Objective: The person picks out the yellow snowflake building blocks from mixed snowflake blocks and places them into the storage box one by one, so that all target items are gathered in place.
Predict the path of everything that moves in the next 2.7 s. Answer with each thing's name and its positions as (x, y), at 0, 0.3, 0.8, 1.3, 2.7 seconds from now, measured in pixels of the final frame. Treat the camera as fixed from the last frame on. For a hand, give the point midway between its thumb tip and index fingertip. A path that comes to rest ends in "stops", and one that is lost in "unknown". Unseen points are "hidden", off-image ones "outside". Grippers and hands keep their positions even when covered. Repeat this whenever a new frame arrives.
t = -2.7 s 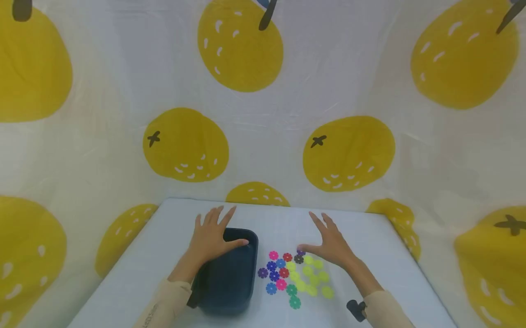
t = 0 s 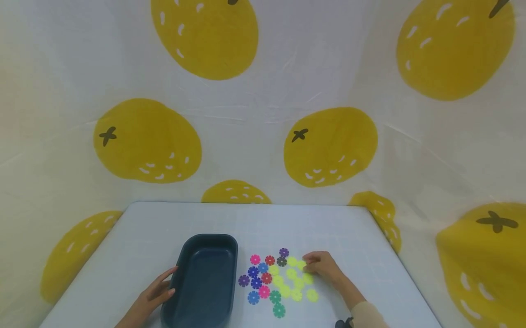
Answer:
yellow snowflake block: (302, 264) (302, 264) (302, 264) (304, 266) (282, 248)
right hand: (305, 267) (302, 267) (302, 268) (304, 270) (283, 249)

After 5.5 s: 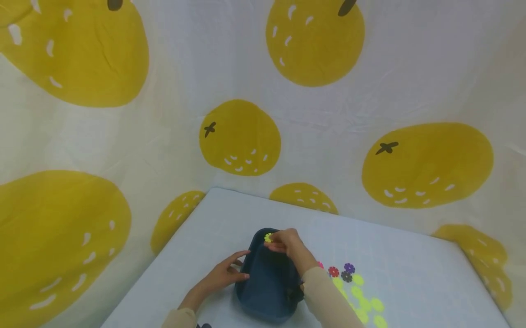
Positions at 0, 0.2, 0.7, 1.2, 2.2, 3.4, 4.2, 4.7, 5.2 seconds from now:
right hand: (270, 238) (268, 240) (267, 246) (268, 250) (273, 242) (342, 275) (338, 284) stops

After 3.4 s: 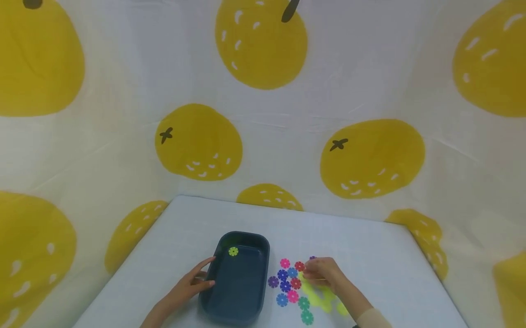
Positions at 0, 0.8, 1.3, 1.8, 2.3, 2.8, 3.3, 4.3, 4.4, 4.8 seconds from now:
yellow snowflake block: (302, 275) (302, 275) (302, 275) (302, 275) (303, 276) (304, 277) (305, 277) (295, 268) (294, 266) (286, 260)
right hand: (306, 269) (303, 279) (303, 279) (304, 280) (303, 280) (305, 281) (303, 281) (294, 270) (293, 269) (284, 261)

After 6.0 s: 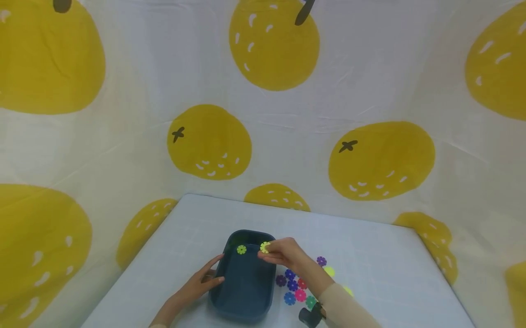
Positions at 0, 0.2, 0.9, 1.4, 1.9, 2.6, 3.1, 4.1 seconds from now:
yellow snowflake block: (265, 247) (259, 246) (243, 245) (239, 245) (241, 248) (239, 255) stops
right hand: (263, 248) (256, 248) (242, 247) (236, 247) (241, 249) (239, 258) (237, 261) (242, 248)

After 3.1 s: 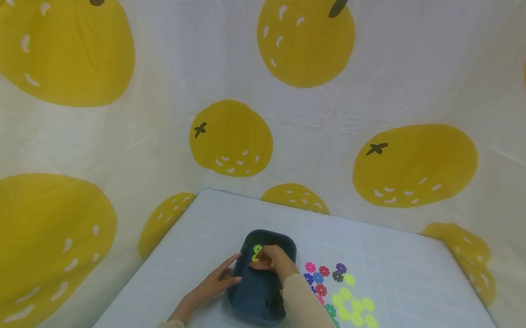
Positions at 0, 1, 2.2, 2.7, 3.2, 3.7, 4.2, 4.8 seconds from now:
right hand: (254, 261) (260, 249) (353, 281) (355, 282) (351, 282) (348, 281) (349, 283) (351, 286)

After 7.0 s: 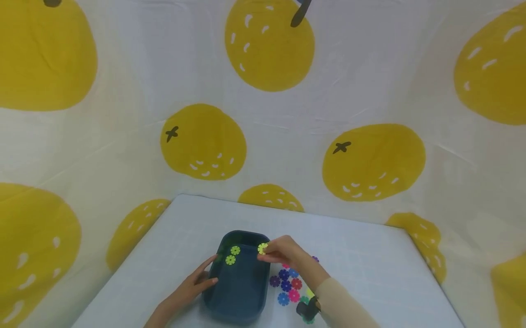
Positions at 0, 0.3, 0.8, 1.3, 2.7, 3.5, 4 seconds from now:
yellow snowflake block: (263, 249) (250, 251) (237, 251) (233, 253) (226, 271) stops
right hand: (260, 251) (248, 252) (235, 253) (231, 256) (230, 270) (243, 255) (301, 252)

